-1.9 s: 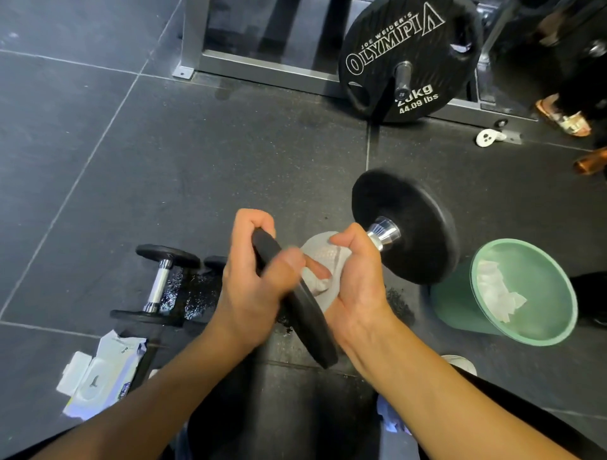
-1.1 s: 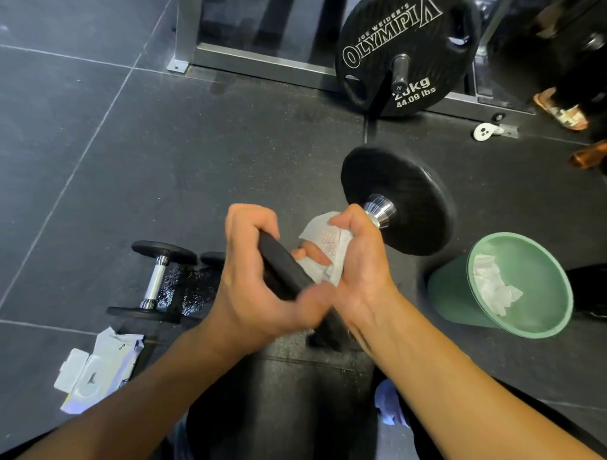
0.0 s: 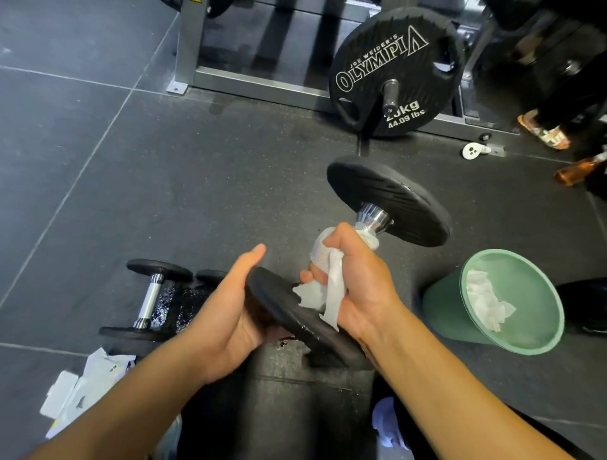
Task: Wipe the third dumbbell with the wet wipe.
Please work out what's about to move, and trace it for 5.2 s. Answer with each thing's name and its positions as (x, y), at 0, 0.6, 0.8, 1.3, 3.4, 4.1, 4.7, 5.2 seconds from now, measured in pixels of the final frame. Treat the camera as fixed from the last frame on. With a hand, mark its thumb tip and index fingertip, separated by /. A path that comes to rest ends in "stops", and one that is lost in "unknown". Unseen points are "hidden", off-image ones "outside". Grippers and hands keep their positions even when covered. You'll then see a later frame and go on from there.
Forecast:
black 2 kg dumbbell: (349, 258) (368, 242) (368, 229) (322, 200) (374, 241) (384, 258) (330, 219) (341, 231)
white wet wipe: (325, 273) (343, 259) (327, 257) (302, 296) (357, 276) (351, 274) (345, 305) (353, 240)
left hand: (261, 247)/(293, 275) (296, 278)/(298, 266) (294, 268)/(289, 253) (261, 249)/(259, 238) (278, 274)/(292, 252) (290, 282)/(305, 280) (262, 270)/(277, 270) (279, 285)/(297, 283)
right hand: (317, 246)/(332, 247) (335, 229)/(339, 233) (320, 233)/(321, 234) (300, 344)/(296, 273) (356, 249)/(336, 251) (342, 258)/(322, 250) (363, 280)/(333, 293) (354, 258)/(357, 212)

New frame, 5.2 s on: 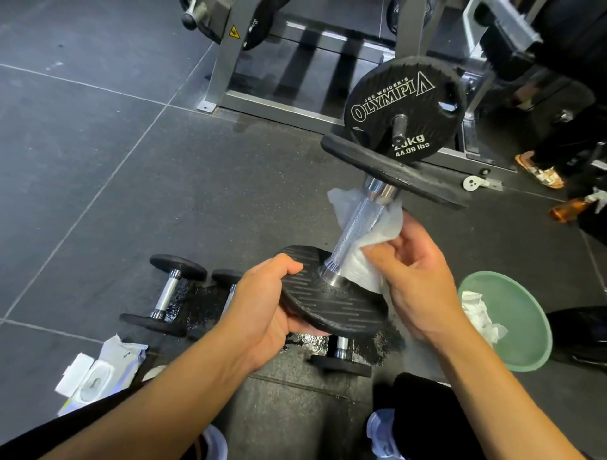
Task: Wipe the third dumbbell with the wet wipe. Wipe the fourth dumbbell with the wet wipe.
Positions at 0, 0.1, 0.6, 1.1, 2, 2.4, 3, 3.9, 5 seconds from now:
black 2 kg dumbbell: (356, 232) (358, 233) (377, 252) (378, 250) (347, 277) (314, 293) (292, 316) (298, 320) (298, 320)
white wet wipe: (368, 235) (361, 231) (380, 243) (369, 256) (348, 274) (338, 285) (350, 288) (352, 292) (425, 291)
left hand: (304, 271)/(317, 273) (308, 275)/(318, 275) (324, 293)/(334, 297) (327, 296)/(317, 282) (307, 314)/(291, 296) (296, 337)/(298, 332) (278, 347)/(281, 344) (276, 338)/(281, 349) (339, 343)/(336, 370)
right hand: (369, 249)/(373, 214) (362, 245)/(369, 214) (350, 223)/(367, 239) (367, 215)/(376, 231) (340, 240)/(345, 239) (335, 283)/(326, 272) (345, 283)/(334, 276) (348, 281)/(339, 274) (428, 287)/(416, 275)

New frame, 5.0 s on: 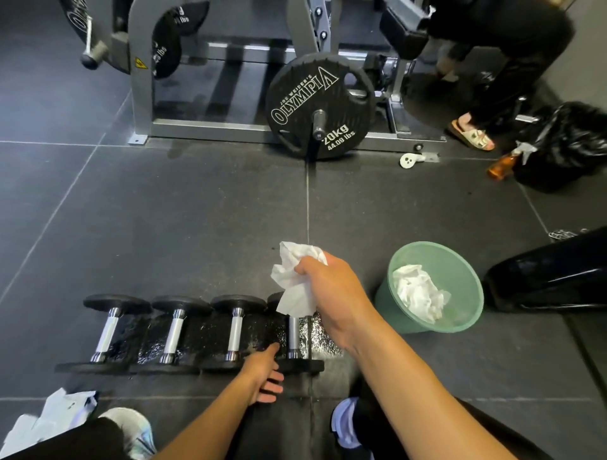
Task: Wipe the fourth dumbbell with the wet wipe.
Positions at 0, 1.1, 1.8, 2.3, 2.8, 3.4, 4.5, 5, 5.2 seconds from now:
black 5 kg dumbbell: (293, 332) (296, 330) (300, 339) (253, 344) (252, 337) (207, 376) (234, 281) (244, 292) (260, 292)
white wet wipe: (296, 277) (330, 255) (337, 244) (231, 357) (221, 358) (205, 360) (226, 263) (245, 294) (270, 295)
left hand: (277, 345)/(280, 372) (302, 360)/(302, 362) (284, 364)/(286, 361) (210, 381)/(221, 366) (213, 369)/(215, 344) (167, 338)/(214, 287) (169, 291)/(197, 295) (191, 339)/(205, 288) (191, 334)/(215, 293)
right hand: (299, 272)/(284, 263) (331, 254)/(320, 246) (338, 240)/(326, 209) (265, 381)/(234, 335) (239, 341)/(233, 330) (184, 355)/(173, 337) (217, 255)/(209, 249) (250, 285)/(235, 286) (284, 289)/(273, 281)

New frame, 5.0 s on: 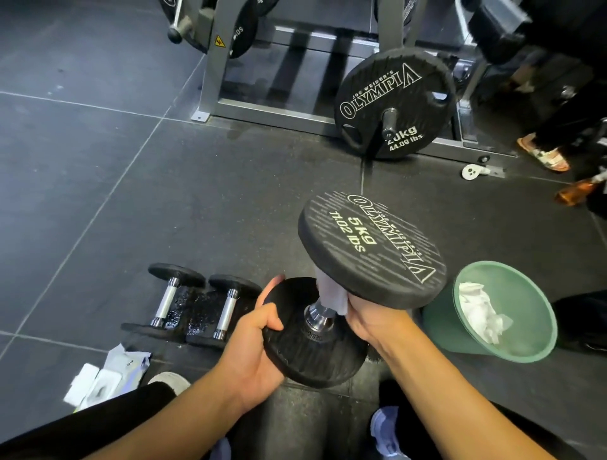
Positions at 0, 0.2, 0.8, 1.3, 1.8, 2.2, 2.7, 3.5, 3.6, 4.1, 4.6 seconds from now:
black 5 kg dumbbell: (340, 289) (345, 291) (356, 271) (361, 280) (347, 275) (355, 283) (353, 274) (354, 278) (351, 275) (345, 267) (335, 283)
white wet wipe: (333, 290) (341, 293) (352, 257) (363, 258) (345, 257) (347, 270) (351, 267) (344, 269) (344, 271) (332, 260) (323, 276)
left hand: (287, 328)/(296, 278) (288, 323)/(304, 284) (295, 309)/(293, 284) (256, 276)/(298, 300) (262, 266)/(280, 260) (327, 339)/(301, 282) (297, 290)/(322, 300) (274, 261)/(281, 256) (271, 252)/(291, 282) (265, 246)/(291, 273) (330, 335)/(315, 283)
right hand: (339, 282)/(323, 281) (357, 290)/(345, 279) (341, 245)/(337, 217) (358, 245)/(362, 237) (341, 249)/(343, 250) (343, 262)/(341, 260) (343, 262)/(348, 257) (339, 258)/(339, 254) (338, 259)/(344, 260) (326, 247)/(314, 251) (314, 268)/(286, 272)

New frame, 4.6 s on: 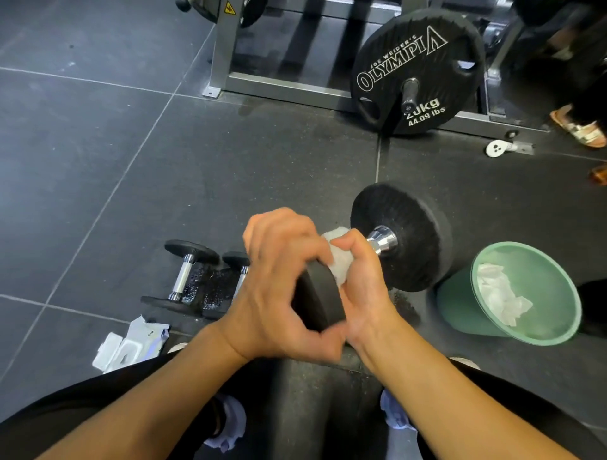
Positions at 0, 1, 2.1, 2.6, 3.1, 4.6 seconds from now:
black 5 kg dumbbell: (351, 258) (351, 243) (355, 230) (359, 229) (367, 238) (363, 244)
white wet wipe: (338, 251) (341, 236) (334, 238) (340, 239) (350, 241) (352, 246)
left hand: (344, 310)/(331, 257) (366, 326)/(349, 271) (339, 288)/(302, 231) (279, 211)/(310, 245) (252, 219)/(292, 240) (363, 323)/(347, 313)
right hand: (328, 243)/(300, 247) (319, 236)/(309, 249) (324, 221)/(321, 221) (330, 224)/(337, 226) (346, 225)/(360, 226) (350, 230)/(362, 241)

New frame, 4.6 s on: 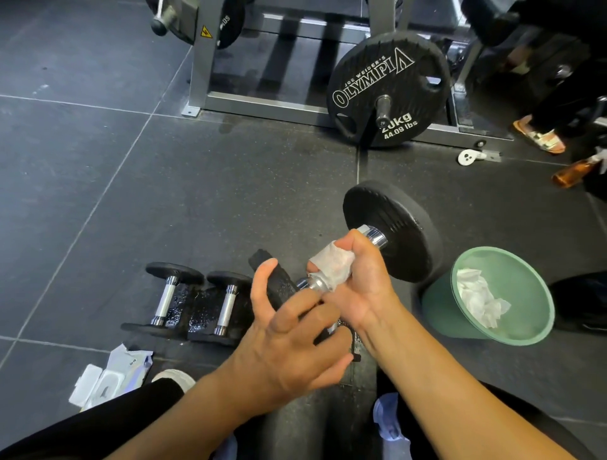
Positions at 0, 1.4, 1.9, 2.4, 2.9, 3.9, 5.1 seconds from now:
black 5 kg dumbbell: (343, 261) (347, 273) (351, 279) (354, 266) (366, 284) (364, 305) (363, 292)
white wet wipe: (333, 263) (339, 270) (347, 281) (348, 254) (362, 270) (357, 291) (355, 286)
left hand: (347, 340)/(330, 331) (292, 287)/(283, 294) unknown
right hand: (330, 247)/(342, 257) (338, 255)/(352, 262) (338, 258)/(358, 258) (343, 220)/(356, 223) (353, 254)/(367, 256) (350, 277)/(367, 287) (348, 275)/(368, 280)

